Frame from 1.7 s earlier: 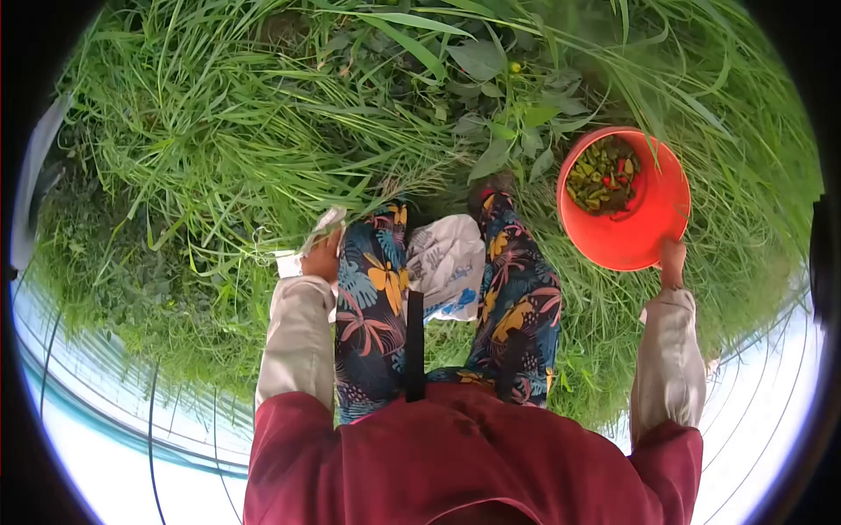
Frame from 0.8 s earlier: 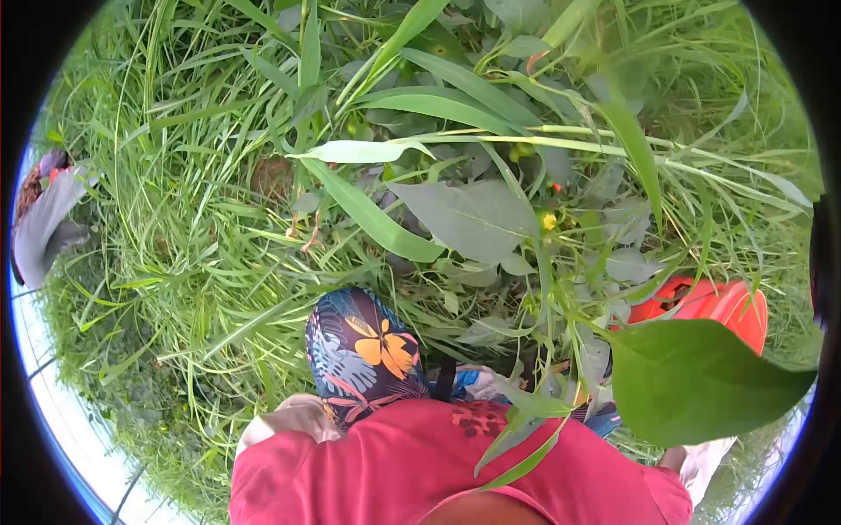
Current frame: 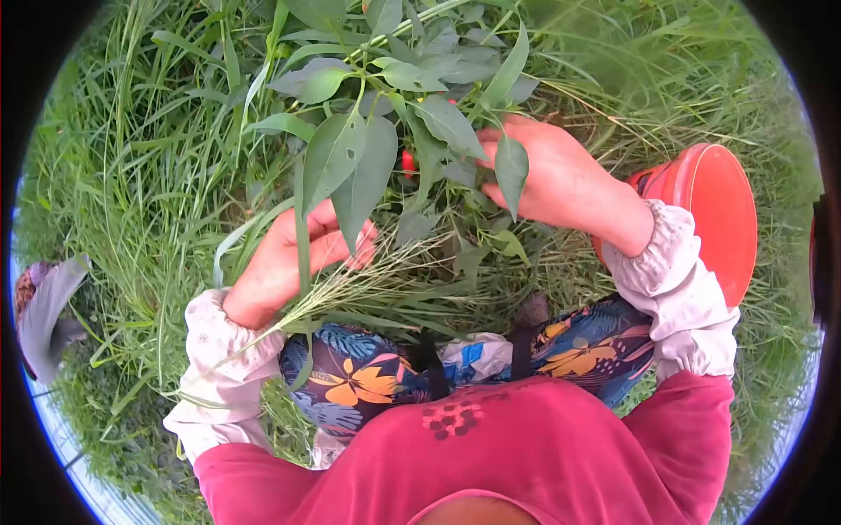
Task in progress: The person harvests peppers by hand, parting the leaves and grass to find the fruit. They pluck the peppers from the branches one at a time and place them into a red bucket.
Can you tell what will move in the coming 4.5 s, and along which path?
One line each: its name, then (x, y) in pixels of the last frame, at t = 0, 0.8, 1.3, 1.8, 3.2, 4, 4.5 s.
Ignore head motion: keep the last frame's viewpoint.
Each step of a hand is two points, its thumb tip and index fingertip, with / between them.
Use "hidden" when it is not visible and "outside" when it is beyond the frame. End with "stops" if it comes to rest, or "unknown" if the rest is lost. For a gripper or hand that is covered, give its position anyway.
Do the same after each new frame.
leafy pepper plant: (388, 112) (400, 85) (373, 66) (332, 75) (343, 76) (376, 84) (341, 68)
handful of green peppers: hidden (578, 150) (528, 145) (603, 107) (559, 115) (476, 173) (561, 173)
left hand: (356, 233)/(364, 234) (424, 142)/(427, 143) (406, 141)/(414, 140) (327, 107)/(332, 104) (368, 118)/(375, 119) (386, 128)/(393, 124) (370, 121)/(379, 119)
right hand: (500, 177)/(486, 158) (575, 127)/(568, 142) (505, 122)/(488, 138) (589, 69)/(565, 74) (543, 78)/(520, 107) (450, 148)/(455, 161) (567, 132)/(518, 154)

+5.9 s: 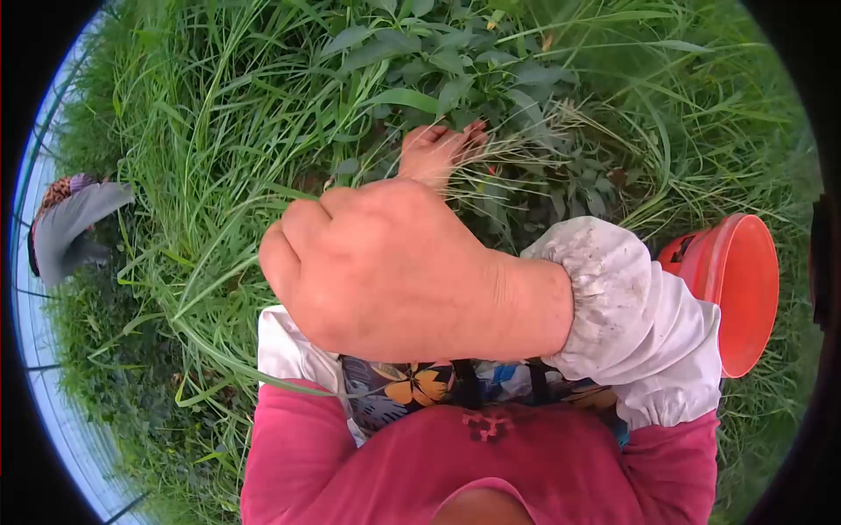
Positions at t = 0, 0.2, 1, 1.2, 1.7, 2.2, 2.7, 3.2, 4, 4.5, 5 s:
leafy pepper plant: (447, 79) (463, 84) (465, 87) (464, 83) (436, 107) (450, 155) (476, 196) (493, 216) (467, 153) (455, 155) (459, 155)
long grass stalk with seed head: (250, 262) (117, 219) (219, 339) stops
handful of green peppers with a leaf: hidden hidden hidden hidden hidden hidden hidden hidden hidden (502, 133) (509, 171)
left hand: (464, 119)/(474, 122) (473, 126)/(485, 128) (458, 119)/(464, 119) (486, 139)/(473, 114) (504, 179)/(497, 151) (486, 157)/(496, 150) (490, 172)/(497, 158) (506, 200)/(511, 192) (461, 132)/(469, 147) stops
right hand: (313, 283)/(320, 251) (145, 175)/(149, 184) (513, 152)/(517, 148) (500, 151)/(512, 138) (514, 151)/(526, 145) (531, 138)/(524, 160) (533, 184)/(531, 200) (565, 137)/(567, 146) (514, 173)/(507, 162) (515, 181)/(517, 176) (487, 186)/(505, 166)

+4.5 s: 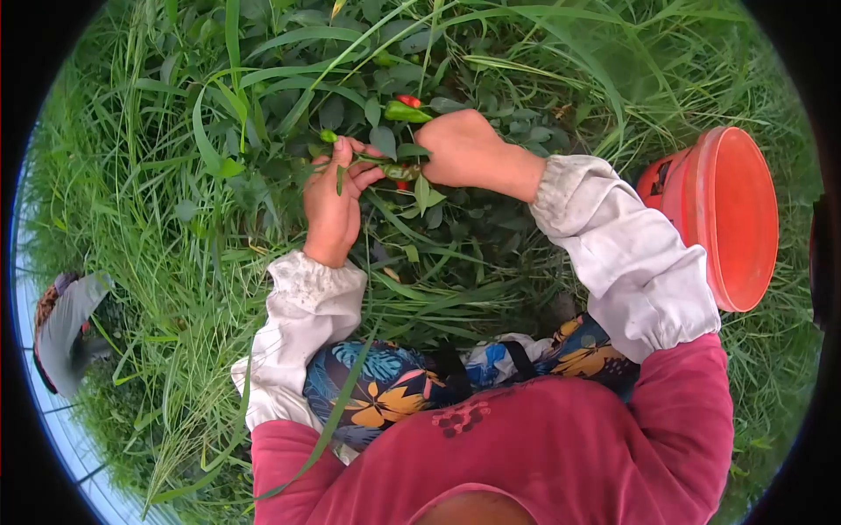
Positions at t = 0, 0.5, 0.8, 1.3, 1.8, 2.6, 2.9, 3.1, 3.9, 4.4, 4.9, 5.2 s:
leafy pepper plant: (355, 160) (359, 159) (364, 160) (347, 157) (357, 157) (345, 158) (343, 157) (345, 155) (353, 162) (363, 167) (345, 157) (333, 157)
handful of green peppers with a leaf: (407, 113) (423, 155) (433, 184) (487, 105) (569, 99) (694, 111) (741, 203) hidden hidden hidden hidden hidden
handful of red and green peppers: (402, 184) (402, 184) (402, 184) (402, 184) (402, 184) (402, 184) (402, 184) (402, 184) (391, 197) (403, 208) (371, 264) (473, 207)
left hand: (341, 138)/(361, 148) (347, 136)/(366, 147) (364, 144)/(381, 151) (333, 135)/(353, 145) (347, 132)/(368, 145) (333, 136)/(351, 147) (328, 135)/(347, 146) (334, 132)/(352, 143) (351, 137)/(367, 150) (364, 141)/(380, 152) (335, 128)/(356, 138) (316, 137)/(334, 147)
right hand: (437, 160)/(439, 154) (403, 180)/(417, 151) (404, 164)/(409, 185) (464, 80)/(457, 88) (423, 105)/(429, 94) (684, 112)/(676, 95) (754, 202)/(764, 182) (692, 111)/(691, 99) (390, 179)/(415, 188) (404, 190)/(420, 202) (382, 268)/(399, 281) (454, 210)/(460, 212)

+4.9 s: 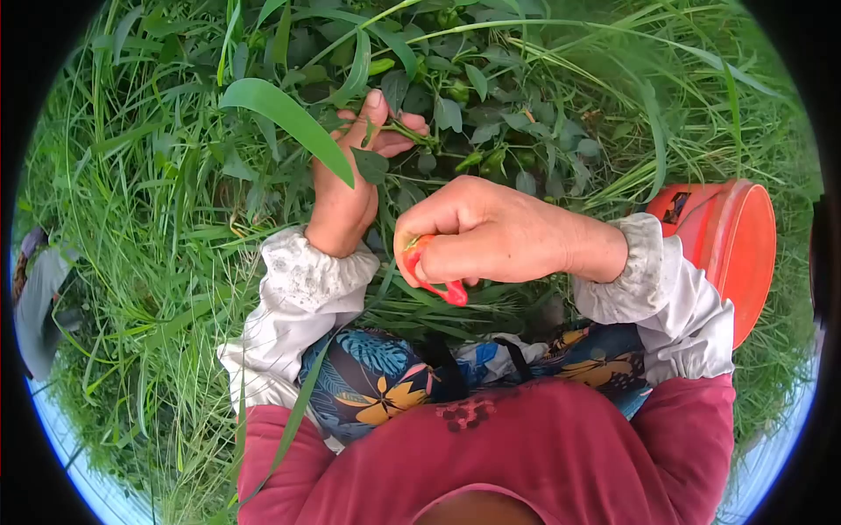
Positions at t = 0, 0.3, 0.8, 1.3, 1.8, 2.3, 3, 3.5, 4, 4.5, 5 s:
leafy pepper plant: (381, 129) (360, 126) (375, 128) (361, 132) (373, 135) (356, 121) (348, 117) (351, 116) (349, 117) (357, 113) (372, 106)
handful of red and green peppers: (434, 272) (512, 208) (515, 175) (588, 189) (540, 179) (576, 167) (645, 145) (628, 137) (570, 169) (527, 147) (552, 170)
left hand: (378, 93)/(395, 110) (345, 100)/(362, 115) (360, 100)/(377, 118) (351, 102)/(364, 119) (359, 105)/(368, 116) (459, 151)/(443, 100) (384, 112)/(366, 101) (374, 119)/(365, 113) (377, 121)/(367, 113) (397, 119)/(382, 112) (435, 123)/(426, 106)
right hand: (429, 271)/(442, 286) (482, 205)/(486, 208) (481, 141)/(492, 158) (558, 166)/(539, 172) (509, 150)/(516, 160) (449, 172)/(454, 163) (619, 94)/(594, 104) (608, 97)/(583, 94) (537, 139)/(535, 151) (488, 125)/(483, 117) (479, 143)/(460, 136)

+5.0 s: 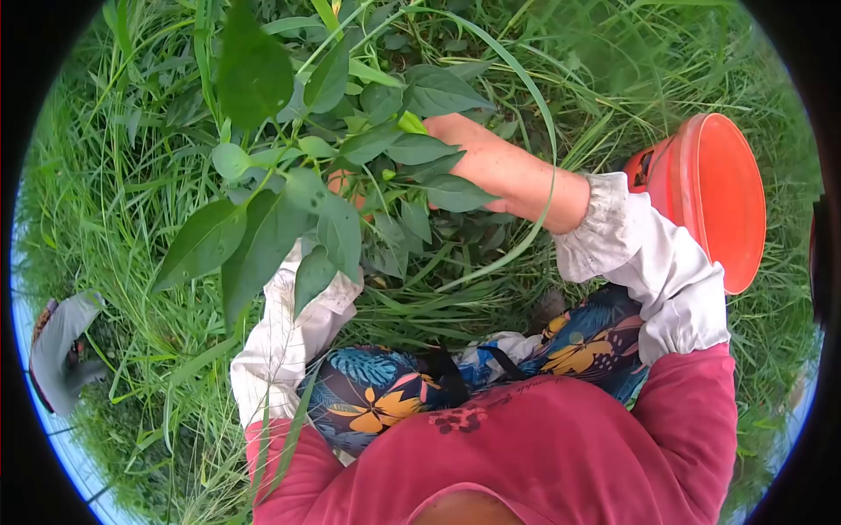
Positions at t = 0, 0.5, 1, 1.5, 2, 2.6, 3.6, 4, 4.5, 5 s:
leafy pepper plant: (322, 151) (302, 168) (296, 171) (292, 170) (314, 167) (303, 181) (297, 181) (298, 229) (309, 193) (289, 197)
handful of red and green peppers: (457, 177) (465, 209) (452, 178) (644, 126) (755, 195) hidden hidden hidden hidden hidden
handful of green peppers: hidden hidden hidden (335, 187) (335, 187) (335, 187) (400, 178) (374, 195) (447, 131) (407, 159)
left hand: (376, 155)/(370, 140) (339, 159)/(339, 150) (339, 173)/(343, 157) (315, 148)/(331, 146) (320, 155)/(331, 163) (320, 156)/(335, 162) (348, 164)/(360, 173) (339, 165)/(346, 188) (322, 161)/(330, 192) (361, 167)/(363, 166)
right hand: (396, 169)/(388, 164) (439, 197)/(402, 204) (437, 177)/(413, 160) (668, 130)/(591, 101) (772, 153)/(755, 140) (502, 152)/(505, 144) (398, 166)/(387, 185) (362, 183)/(370, 202) (432, 152)/(434, 145) (390, 159)/(403, 161)

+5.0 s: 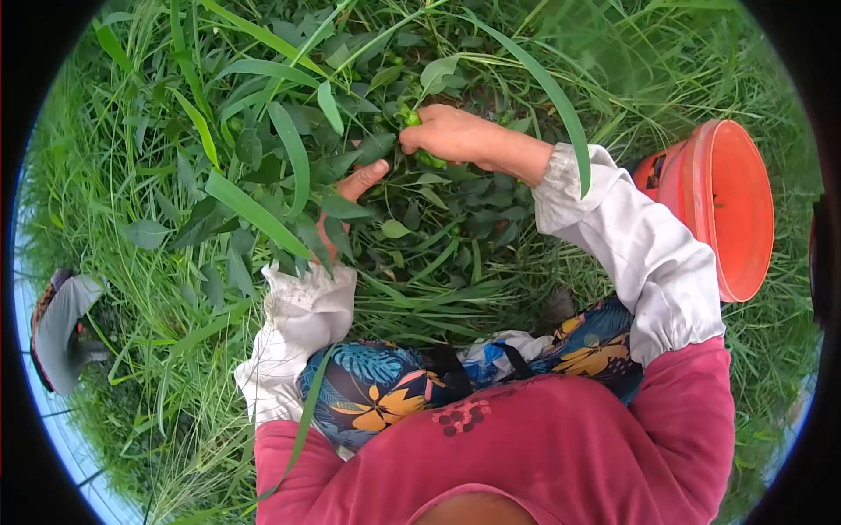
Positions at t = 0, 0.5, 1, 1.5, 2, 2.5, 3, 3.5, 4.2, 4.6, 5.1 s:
leafy pepper plant: (296, 184) (299, 222) (311, 179) (303, 182) (318, 180) (320, 169) (317, 152) (298, 168) (321, 152) stops
handful of green peppers: (423, 147) (447, 143) (475, 139) (389, 152) (448, 135) (383, 148) (401, 161) (415, 187) (443, 116) (433, 132) (696, 64)
left hand: (374, 153)/(376, 152) (370, 158)/(374, 154) (342, 178)/(350, 168) (351, 181)/(362, 172) (338, 183)/(347, 185) (336, 161)/(346, 178) (331, 147)/(344, 145) (355, 151)/(370, 154) (348, 153)/(363, 157) (347, 159)/(362, 169) (329, 163)/(345, 162)
right hand: (405, 147)/(419, 149) (411, 212)/(420, 200) (452, 120)/(447, 135) (375, 173)/(388, 146) (420, 127)/(407, 117) (369, 156)/(385, 148) (355, 148)/(363, 173) (372, 165)/(377, 192) (408, 100)/(402, 99) (396, 123)/(401, 119) (697, 70)/(697, 51)

